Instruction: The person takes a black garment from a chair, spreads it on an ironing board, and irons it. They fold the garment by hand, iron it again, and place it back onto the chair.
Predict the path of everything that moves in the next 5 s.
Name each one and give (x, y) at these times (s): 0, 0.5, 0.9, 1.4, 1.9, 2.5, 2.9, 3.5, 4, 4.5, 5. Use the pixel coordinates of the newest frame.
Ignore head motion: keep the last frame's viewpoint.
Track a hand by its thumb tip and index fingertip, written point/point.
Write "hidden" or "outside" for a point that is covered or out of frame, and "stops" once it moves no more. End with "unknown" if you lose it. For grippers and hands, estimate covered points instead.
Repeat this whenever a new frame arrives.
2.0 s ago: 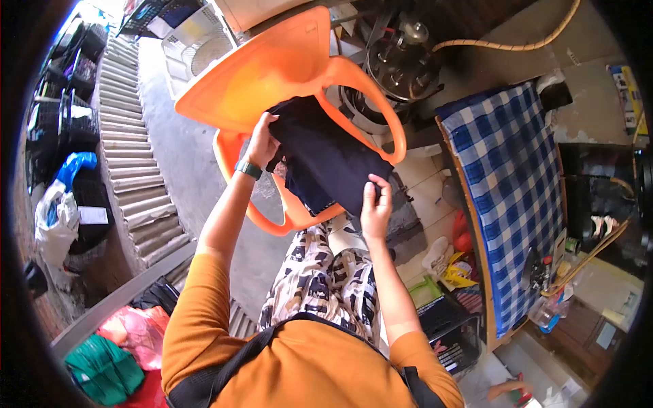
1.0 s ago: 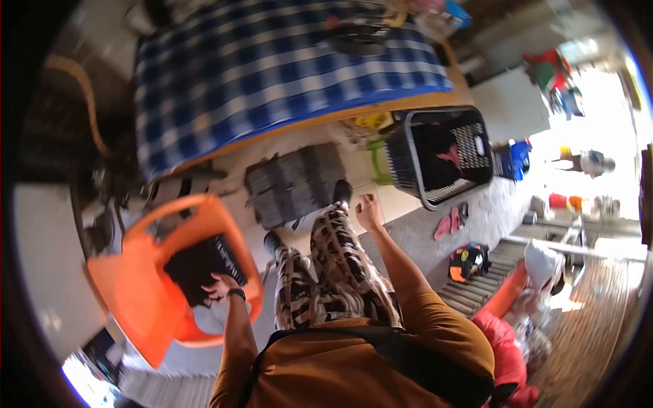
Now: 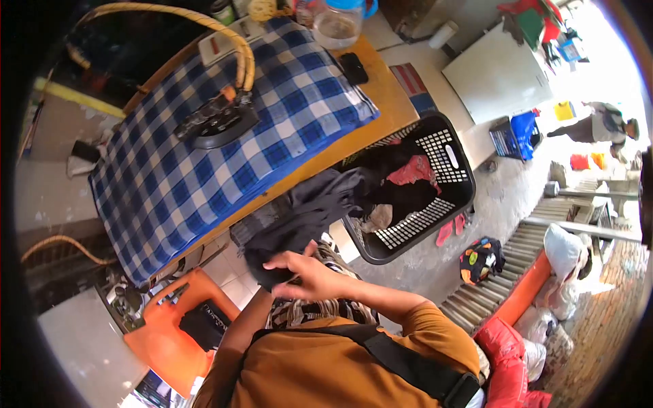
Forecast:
large black scarf: (306, 212) (145, 218) (140, 183) (140, 183) (141, 176) (132, 176) (101, 177) (77, 226) (97, 249) (89, 245) (111, 226)
left hand: (301, 251)/(299, 234) (62, 238)/(66, 223) (95, 242)/(112, 231) (137, 219)/(138, 213) (173, 154)/(170, 139) (84, 151)/(89, 149) (36, 159)/(37, 158) (77, 256)/(67, 245) (103, 285)/(101, 288) (54, 205)/(51, 197) (161, 272)/(157, 264)
right hand: (285, 275)/(282, 258) (252, 181)/(247, 159) (171, 134)/(158, 106) (198, 146)/(201, 134) (197, 206)/(196, 202) (154, 141)/(161, 137) (159, 170)/(174, 158) outside (600, 71)/(597, 65) (590, 27)/(581, 11) unknown

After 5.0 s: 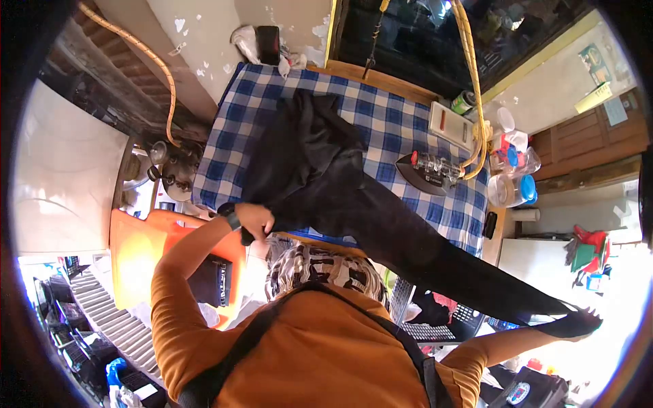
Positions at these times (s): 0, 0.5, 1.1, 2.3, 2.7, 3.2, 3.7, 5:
large black scarf: (337, 194) (335, 194) (338, 199) (340, 191) (376, 152) (357, 89) (353, 111) (339, 172)
left hand: (268, 235)/(266, 223) (364, 174)/(360, 170) (350, 150)/(353, 157) (315, 166)/(315, 151) (157, 141)/(149, 128) (87, 23)/(93, 15) (52, 135)/(47, 112) (326, 150)/(306, 130)
right hand: (593, 324)/(602, 313) (532, 211)/(529, 198) (376, 169)/(372, 161) (467, 118)/(469, 110) unknown

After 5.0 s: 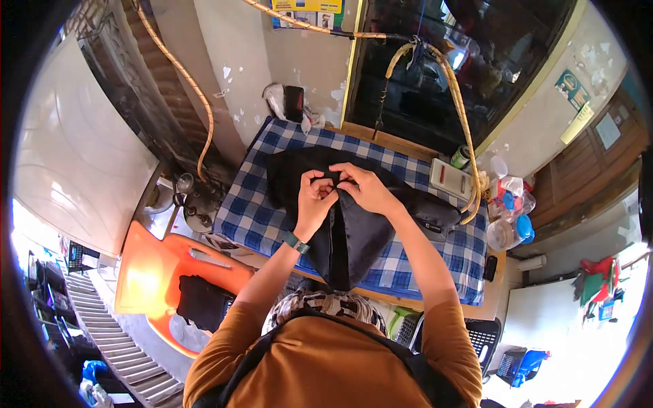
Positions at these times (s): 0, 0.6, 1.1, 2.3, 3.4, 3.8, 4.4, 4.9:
large black scarf: (347, 209) (404, 142) (403, 102) (312, 191) (300, 209) (299, 209) (295, 203) (293, 205)
left hand: (337, 189)/(322, 172) (258, 162)/(257, 157) unknown
right hand: (342, 183)/(337, 173) (505, 43)/(504, 37) unknown

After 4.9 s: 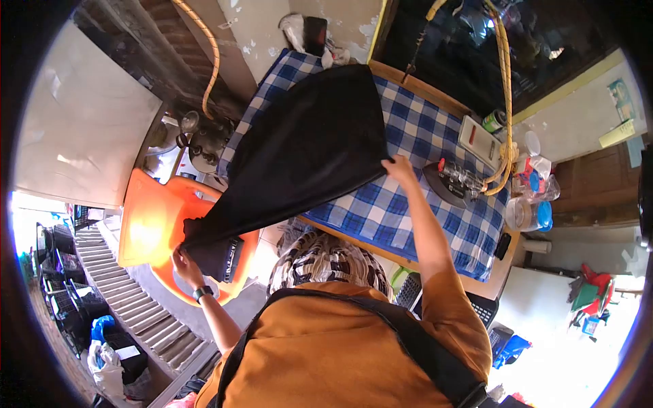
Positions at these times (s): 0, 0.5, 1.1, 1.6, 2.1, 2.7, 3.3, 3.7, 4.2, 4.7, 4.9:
large black scarf: (306, 148) (302, 124) (338, 53) (322, 164) (320, 185) (321, 185) (328, 139) (329, 165) (324, 179) stops
left hand: (181, 245)/(179, 240) (74, 104)/(74, 96) (118, 37)/(124, 30) (170, 178)/(172, 173) (213, 125)/(212, 122) (243, 132)/(252, 117) (176, 102)/(184, 91) (222, 160)/(228, 152) (270, 166)/(275, 148) (361, 195)/(364, 172) (372, 200)/(376, 177)
right hand: (383, 158)/(390, 159) (536, 123)/(542, 98) (559, 130)/(561, 122) (445, 254)/(447, 246) (430, 187)/(436, 185) (415, 174)/(413, 156) (474, 205)/(478, 183) (416, 233)/(413, 220) (402, 224)/(400, 211) (409, 211)/(424, 198) (409, 227)/(420, 209)

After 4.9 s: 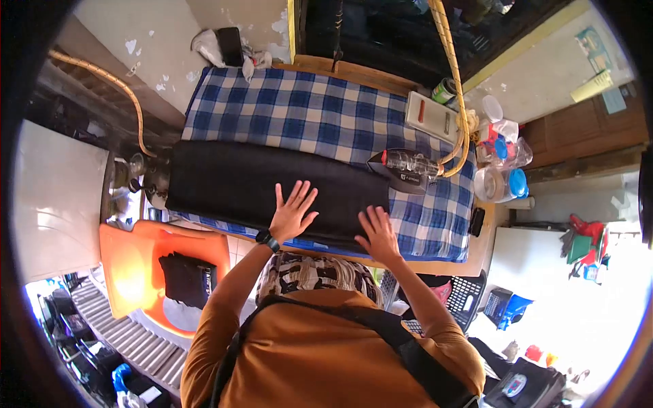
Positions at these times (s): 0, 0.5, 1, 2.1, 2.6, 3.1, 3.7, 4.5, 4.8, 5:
large black scarf: (278, 192) (278, 192) (278, 192) (278, 192) (278, 192) (278, 192) (278, 192) (278, 192) (271, 187) (245, 185)
steam iron with hose: (403, 169) (398, 164) (347, 173) (271, 220) (239, 211) (194, 155) (185, 181) (413, 173) (413, 185) (413, 185)
left hand: (315, 212)/(314, 188) (327, 231)/(325, 206) (227, 216)/(224, 220) (180, 193)/(180, 199) (171, 190)/(166, 188) (157, 196)/(158, 193) (159, 202)/(163, 209) (214, 209)/(206, 204) (252, 231)/(244, 216) (256, 236)/(245, 215)
right hand: (361, 231)/(370, 209) (398, 160)/(398, 146) (340, 164)/(352, 146) (268, 223)/(277, 204) (237, 213)/(246, 193) (186, 144)/(202, 141) (178, 181)/(192, 170) (402, 181)/(425, 184) (368, 199)/(384, 196) (291, 163)/(314, 148)

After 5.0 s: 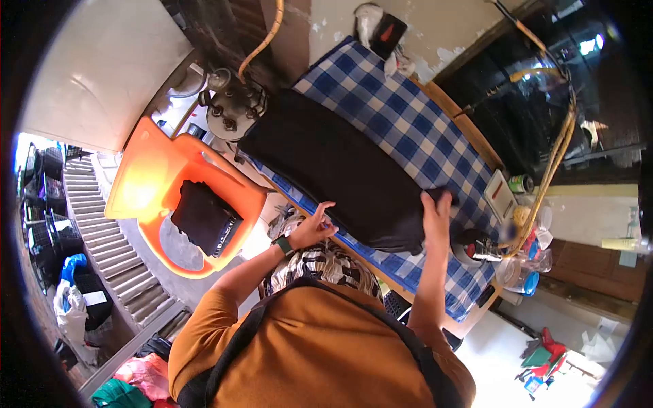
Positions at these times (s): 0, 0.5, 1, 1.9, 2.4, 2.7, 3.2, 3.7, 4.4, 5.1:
large black scarf: (342, 171) (310, 152) (331, 165) (331, 165) (331, 165) (331, 165) (335, 161) (355, 173) (346, 182) (346, 182)
steam iron with hose: (474, 248) (474, 248) (474, 248) (435, 206) (344, 143) (424, 198) (444, 219) (444, 219) (434, 203) (382, 156)
left hand: (337, 227)/(334, 201) (328, 206)/(326, 214) (336, 221)/(336, 219) (313, 110)/(306, 98) (315, 104)/(313, 98) (318, 109)/(316, 95) (316, 102)/(315, 89) (282, 187)/(290, 176) (284, 186)/(279, 188) (284, 189)/(282, 187)
right hand: (423, 191)/(438, 186) (365, 147)/(379, 143) (444, 206)/(469, 180) (436, 198)/(441, 197) (339, 138)/(355, 138) (431, 184)/(432, 193) (401, 172)/(408, 164) (400, 239)/(398, 230) (433, 196)/(439, 193) (383, 150)/(396, 136)

